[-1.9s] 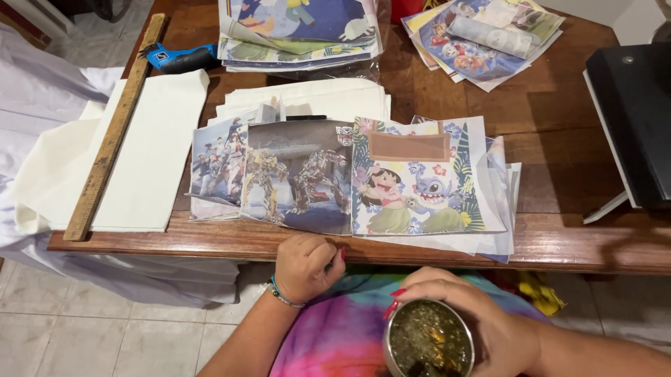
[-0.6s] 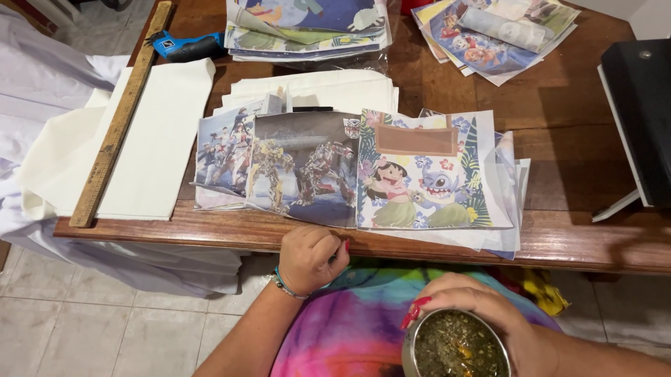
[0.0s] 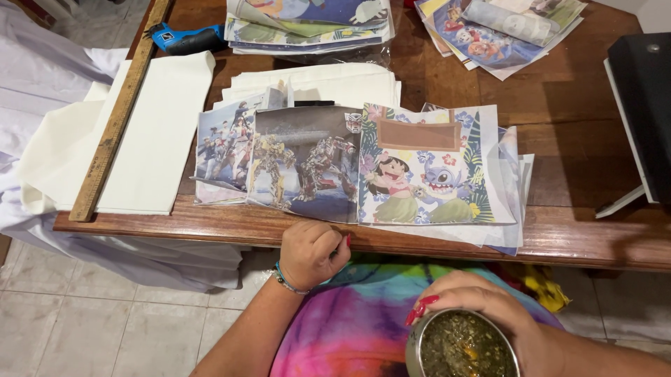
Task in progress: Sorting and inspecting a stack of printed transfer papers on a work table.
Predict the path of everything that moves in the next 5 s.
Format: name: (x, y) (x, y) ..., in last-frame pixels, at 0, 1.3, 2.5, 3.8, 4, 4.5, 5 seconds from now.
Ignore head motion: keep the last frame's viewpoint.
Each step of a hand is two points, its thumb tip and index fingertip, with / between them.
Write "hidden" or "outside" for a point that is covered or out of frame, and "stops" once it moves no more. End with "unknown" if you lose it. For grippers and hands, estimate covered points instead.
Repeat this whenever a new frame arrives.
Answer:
green mate cup with metal straw: (461, 347) (463, 349) (467, 346) (507, 205) (540, 102) (539, 72) (546, 82)
left hand: (344, 233)/(331, 248) (344, 234)/(331, 248) (344, 234)/(330, 248) (346, 235)/(332, 249) (346, 234)/(332, 249) (351, 237)/(335, 252) (371, 159)/(352, 108)
right hand: outside/(433, 306) outside/(436, 307) (487, 376)/(440, 306) (506, 243)/(513, 159) (510, 135)/(565, 75) (514, 85)/(563, 58) (523, 95)/(587, 71)

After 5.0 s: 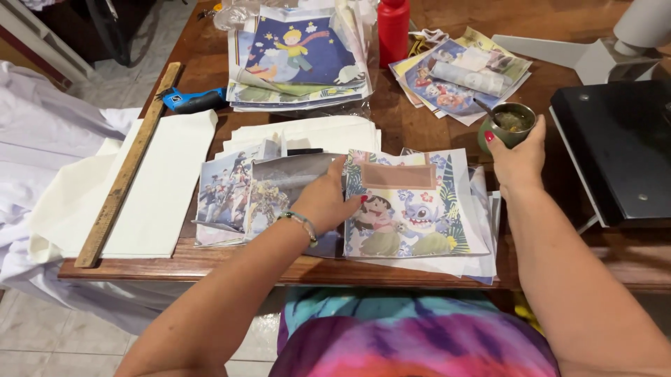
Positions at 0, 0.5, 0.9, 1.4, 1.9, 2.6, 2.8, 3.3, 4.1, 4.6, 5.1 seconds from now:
Lilo & Stitch and Transformers transfer sheets: (380, 204) (370, 178) (452, 18) (475, 41) (469, 57) (463, 65) stops
pink Minnie Mouse transfer sheet: hidden (418, 227) (418, 227) (418, 227) (418, 227) (418, 227) (418, 227) (418, 227) (427, 216) (395, 250) (407, 257)
left hand: (359, 198)/(340, 154) (357, 112)/(371, 65) (463, 11)/(481, 1) (425, 43)/(437, 22) (420, 63)/(415, 26) (390, 265)/(390, 228) (389, 259)/(386, 229) (392, 264)/(387, 231) (399, 283)/(401, 270) (277, 226)/(331, 232) (339, 238)/(344, 222)
right hand: (490, 138)/(541, 116) (505, 232)/(514, 197) (508, 234)/(506, 216) (497, 236)/(491, 222) (493, 234)/(488, 226) (476, 248)/(489, 220) (478, 246)/(491, 216) (501, 228)/(497, 202) (490, 193)/(491, 188) (493, 309)/(475, 304) (492, 275)/(473, 241)

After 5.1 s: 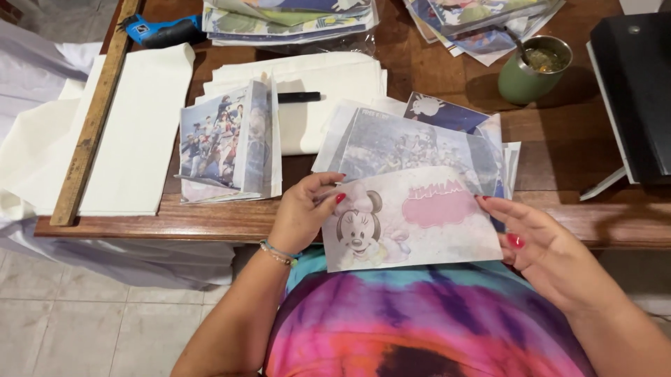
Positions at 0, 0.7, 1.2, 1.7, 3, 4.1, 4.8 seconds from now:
pink Minnie Mouse transfer sheet: (411, 218) (389, 164) outside outside stops
Free Fire characters transfer sheet: (414, 147) (414, 147) (414, 147) (414, 147) (414, 147) (332, 160) (349, 104)
left hand: (339, 198)/(344, 181) (325, 185)/(312, 159) (329, 197)/(315, 163) (333, 200)/(333, 180) (395, 254)/(396, 203) (290, 175)/(298, 160) (282, 173)/(279, 154)
right hand: (505, 239)/(487, 203) (431, 125)/(406, 107) outside unknown

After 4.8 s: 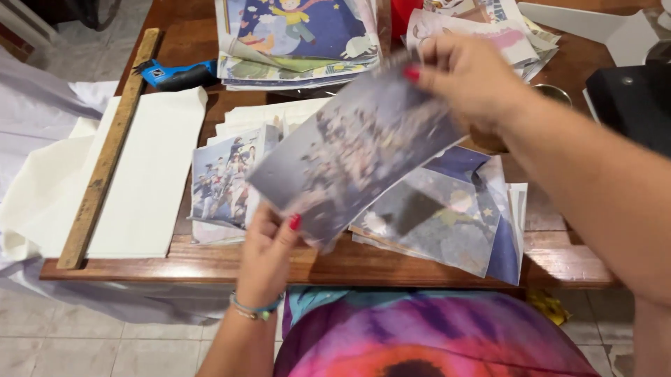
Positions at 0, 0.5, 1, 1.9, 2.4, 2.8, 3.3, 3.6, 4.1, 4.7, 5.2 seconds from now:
Free Fire characters transfer sheet: (359, 149) (463, 23) (478, 45) stops
narrow blue Little Prince transfer sheet: (430, 220) (430, 220) (430, 220) (430, 220) (430, 220) (430, 220) (419, 212) (428, 257) (399, 243) (382, 223) (436, 96)
left hand: (297, 221)/(292, 200) (358, 242)/(355, 206) (364, 247)/(366, 217) (418, 297)/(421, 250) (415, 296)/(421, 253) (412, 294)/(420, 254) (425, 295)/(423, 250) (443, 300)/(412, 222) (362, 290)/(386, 276) (300, 228)/(315, 222) (336, 250)/(343, 226)
right hand: (415, 73)/(408, 72) outside outside (464, 242)/(443, 213) (481, 211)/(493, 179) (483, 206)/(492, 190) (488, 203)/(481, 183) (432, 242)/(423, 220) (445, 223)/(434, 172) (449, 202)/(450, 185) (507, 18)/(501, 15)

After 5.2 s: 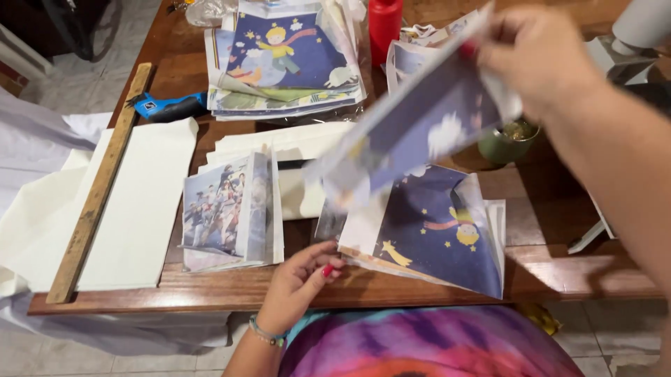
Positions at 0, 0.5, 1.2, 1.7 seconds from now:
narrow blue Little Prince transfer sheet: (414, 120) (455, 58) (449, 72) (449, 72)
left hand: (326, 270)/(333, 246) (330, 274)/(339, 259) (330, 276)/(340, 261) (345, 280)/(352, 273)
right hand: (471, 51)/(467, 48) (507, 28)/(513, 25) outside (493, 214)/(498, 185)

